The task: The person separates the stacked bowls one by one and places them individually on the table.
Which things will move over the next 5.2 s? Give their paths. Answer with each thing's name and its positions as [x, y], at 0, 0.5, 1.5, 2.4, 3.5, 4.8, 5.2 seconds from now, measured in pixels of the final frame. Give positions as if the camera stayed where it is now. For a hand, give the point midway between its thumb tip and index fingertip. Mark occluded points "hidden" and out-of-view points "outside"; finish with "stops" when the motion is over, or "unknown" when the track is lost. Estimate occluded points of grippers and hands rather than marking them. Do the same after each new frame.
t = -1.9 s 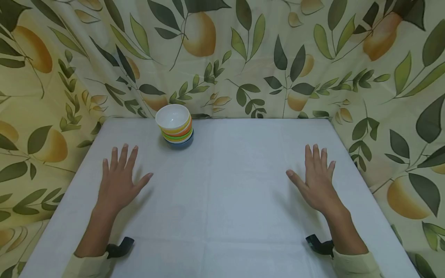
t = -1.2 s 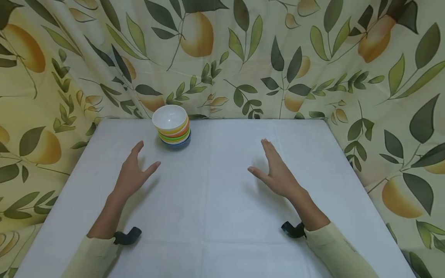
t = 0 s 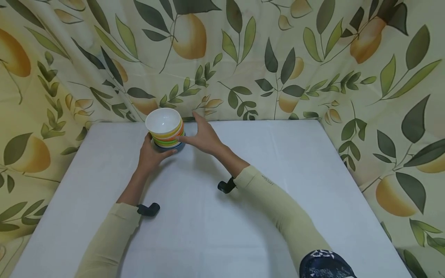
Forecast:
white bowl: [163, 122] [163, 122] [162, 119] [168, 112] [190, 110] [202, 117] [201, 121]
right hand: [194, 124] [176, 119] [172, 118] [178, 113] [200, 110] [210, 117] [208, 121]

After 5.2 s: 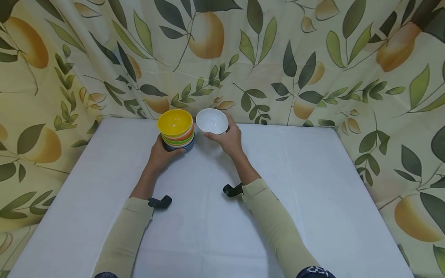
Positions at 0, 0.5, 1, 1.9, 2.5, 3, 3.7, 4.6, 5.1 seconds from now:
white bowl: [212, 122] [213, 123] [215, 127] [214, 133] [214, 135] stops
right hand: [220, 123] [221, 125] [223, 129] [222, 134] [223, 136] [223, 137] [223, 139] [224, 138] [226, 136]

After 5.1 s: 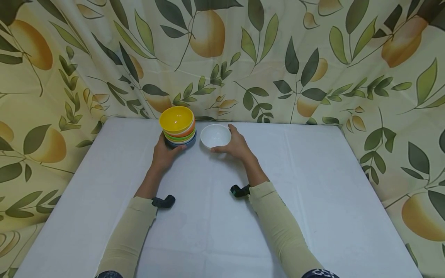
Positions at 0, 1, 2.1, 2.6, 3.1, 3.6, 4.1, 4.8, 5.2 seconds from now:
right hand: [228, 135] [218, 127] [186, 121] [184, 120] [184, 120] [185, 119] [185, 116] [186, 113] [191, 112]

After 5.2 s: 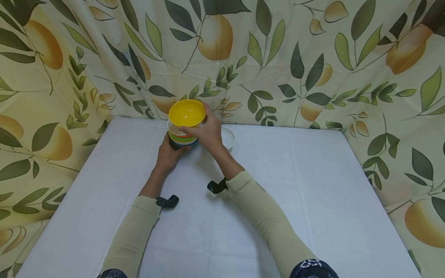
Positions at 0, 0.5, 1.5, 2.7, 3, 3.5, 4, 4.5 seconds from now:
yellow bowl: [187, 114] [195, 113] [215, 114] [234, 118] [239, 118] [245, 123] [250, 124] [254, 126]
right hand: [197, 114] [206, 113] [224, 114] [244, 118] [249, 119] [255, 123] [260, 124] [262, 127]

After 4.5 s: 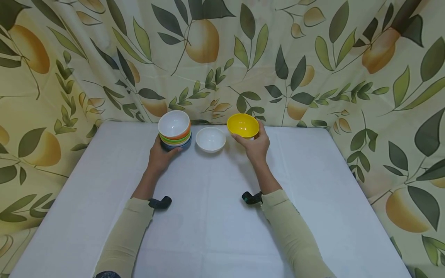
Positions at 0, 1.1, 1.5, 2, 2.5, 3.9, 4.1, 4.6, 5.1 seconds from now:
yellow bowl: [243, 126] [243, 133] [242, 136] [242, 138] [242, 139] stops
right hand: [251, 126] [253, 134] [252, 136] [252, 137] [252, 139] [252, 142] [253, 142] [254, 142] [258, 136]

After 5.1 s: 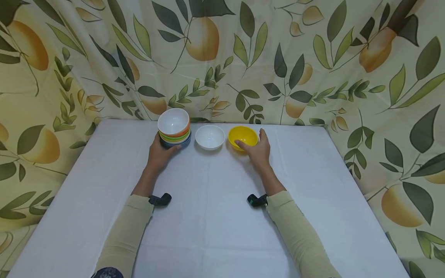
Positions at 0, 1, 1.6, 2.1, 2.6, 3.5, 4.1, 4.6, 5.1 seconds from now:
right hand: [257, 134] [246, 123] [232, 120] [223, 121] [214, 117] [199, 117] [192, 120] [186, 123] [184, 124]

